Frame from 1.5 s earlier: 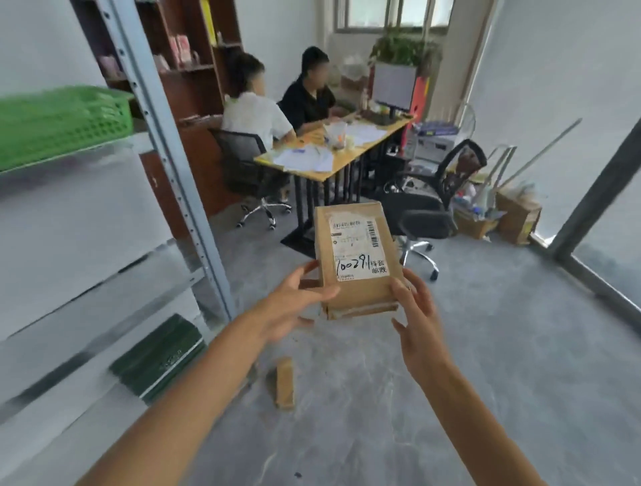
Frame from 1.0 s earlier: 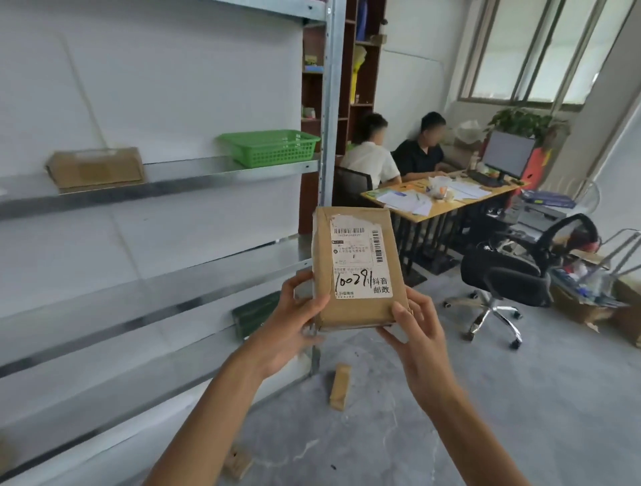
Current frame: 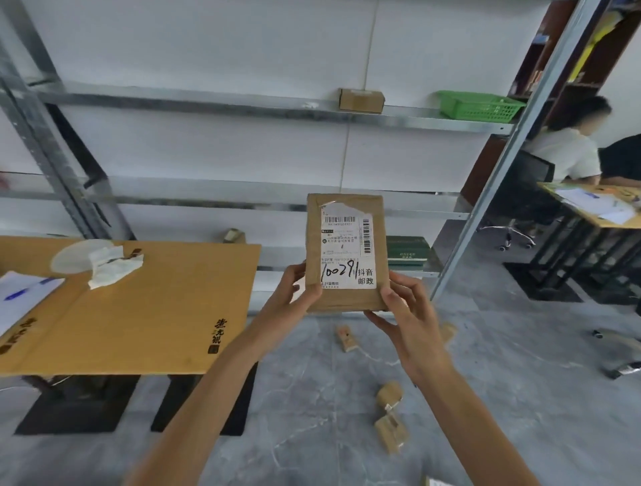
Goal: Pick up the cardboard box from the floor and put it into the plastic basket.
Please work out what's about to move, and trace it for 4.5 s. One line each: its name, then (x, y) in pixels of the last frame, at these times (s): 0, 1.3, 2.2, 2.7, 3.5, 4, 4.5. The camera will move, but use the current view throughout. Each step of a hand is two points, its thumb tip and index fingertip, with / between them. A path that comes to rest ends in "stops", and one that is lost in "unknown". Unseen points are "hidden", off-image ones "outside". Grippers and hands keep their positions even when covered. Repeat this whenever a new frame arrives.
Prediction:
cardboard box with handwritten 100291 label: (347, 252) outside outside outside outside outside outside
left hand: (323, 281)/(315, 261) outside outside outside outside outside outside
right hand: (381, 287)/(384, 279) outside outside outside outside outside outside

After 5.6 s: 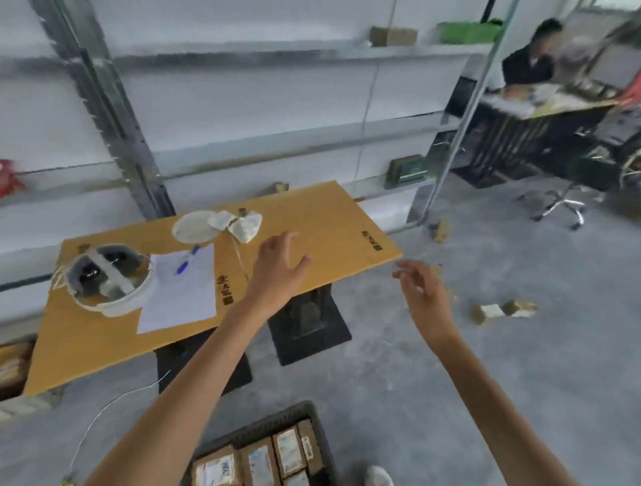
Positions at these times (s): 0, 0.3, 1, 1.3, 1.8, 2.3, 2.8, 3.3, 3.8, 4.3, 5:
long narrow cardboard box: (441, 230) (441, 230) (441, 230) (441, 230) (441, 230) (441, 230) (441, 230) (441, 230) (441, 230) (437, 238) (481, 154)
left hand: (309, 251)/(298, 232) (430, 224)/(409, 208) (520, 183)/(496, 179) (485, 168)/(470, 166) (474, 146)/(466, 148) (479, 140)/(477, 145) (458, 166)/(458, 167) (434, 222)/(434, 223) (441, 235)/(437, 235) (439, 237)/(435, 241) (491, 140)/(484, 150)
right hand: (402, 273)/(393, 265) (614, 267)/(591, 261) outside/(623, 224) (598, 202)/(581, 205) (548, 162)/(537, 165) (535, 154)/(527, 158) (492, 176)/(489, 178) (457, 228)/(457, 231) (443, 236)/(443, 239) (443, 239)/(443, 243) (495, 154)/(491, 154)

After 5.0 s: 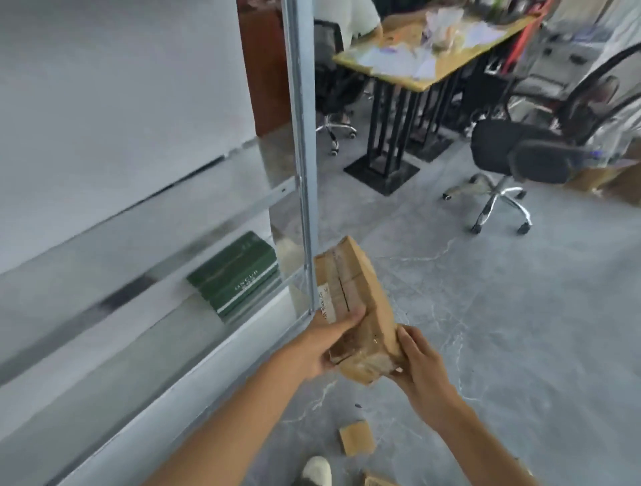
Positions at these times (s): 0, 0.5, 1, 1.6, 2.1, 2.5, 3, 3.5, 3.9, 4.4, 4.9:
long narrow cardboard box: (357, 309) (64, 185) hidden hidden hidden hidden hidden hidden hidden hidden hidden

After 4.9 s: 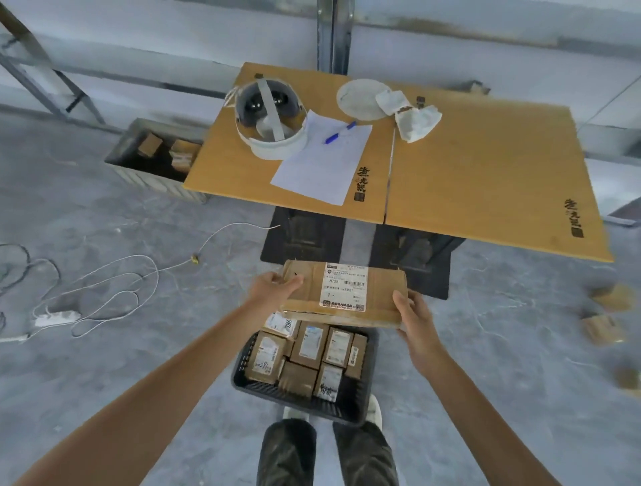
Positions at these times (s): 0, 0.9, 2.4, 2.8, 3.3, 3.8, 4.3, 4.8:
long narrow cardboard box: (344, 293) (327, 341) (316, 314) hidden hidden hidden hidden hidden
left hand: (303, 277)/(289, 282) (301, 336)/(296, 331) (320, 242)/(327, 243) (444, 124)/(451, 120) outside outside outside outside
right hand: (394, 292)/(394, 290) (344, 345)/(351, 342) (401, 253)/(389, 247) (627, 249)/(609, 233) outside outside outside outside

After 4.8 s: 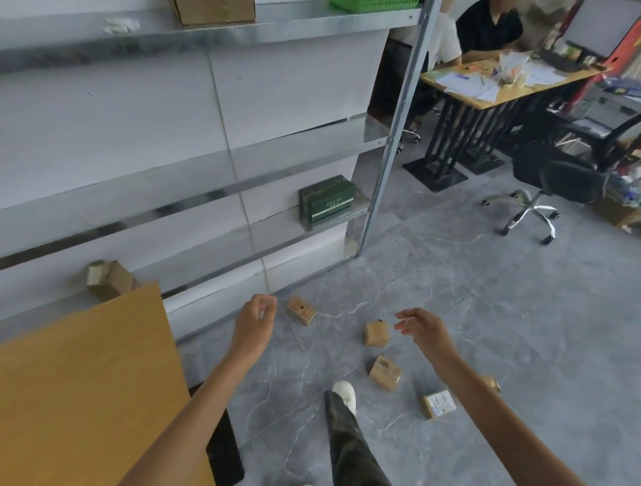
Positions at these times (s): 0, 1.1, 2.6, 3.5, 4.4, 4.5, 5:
small cardboard box with torn white label: (301, 310) (301, 310) (293, 182) (335, 143) outside outside outside
left hand: (275, 299)/(277, 299) (295, 299)/(296, 301) (299, 175)/(278, 175) (349, 154)/(300, 133) outside outside unknown
right hand: (410, 323)/(397, 319) (333, 288)/(330, 289) (310, 183)/(301, 180) (382, 151)/(351, 151) outside/(288, 452) outside unknown

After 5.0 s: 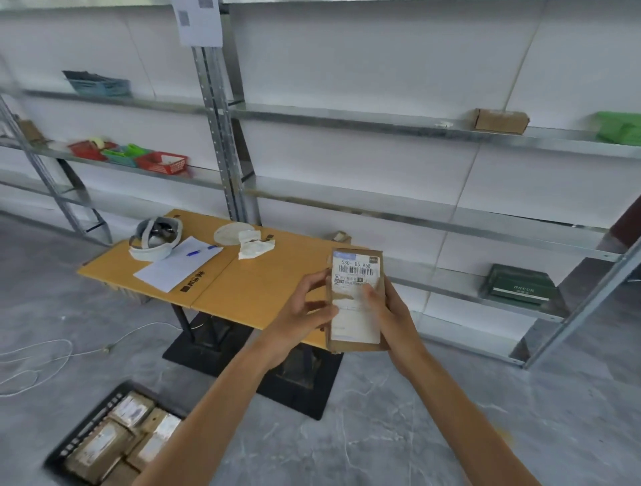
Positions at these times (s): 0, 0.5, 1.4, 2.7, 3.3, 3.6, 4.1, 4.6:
small cardboard box with torn white label: (357, 299) (141, 326) (101, 284) (82, 366) (134, 436) (141, 437) (136, 433) (136, 433)
left hand: (339, 307)/(334, 273) (119, 336)/(126, 299) (92, 288)/(100, 265) (85, 379)/(86, 374) (121, 449)/(127, 445) (128, 451)/(135, 445) (117, 454)/(123, 454) (108, 339)/(114, 339)
right hand: (362, 282)/(361, 268) (172, 306)/(174, 285) (125, 279)/(140, 274) (108, 381)/(128, 379) (145, 451)/(163, 449) (152, 463)/(167, 457) (157, 457)/(175, 445) (141, 349)/(141, 349)

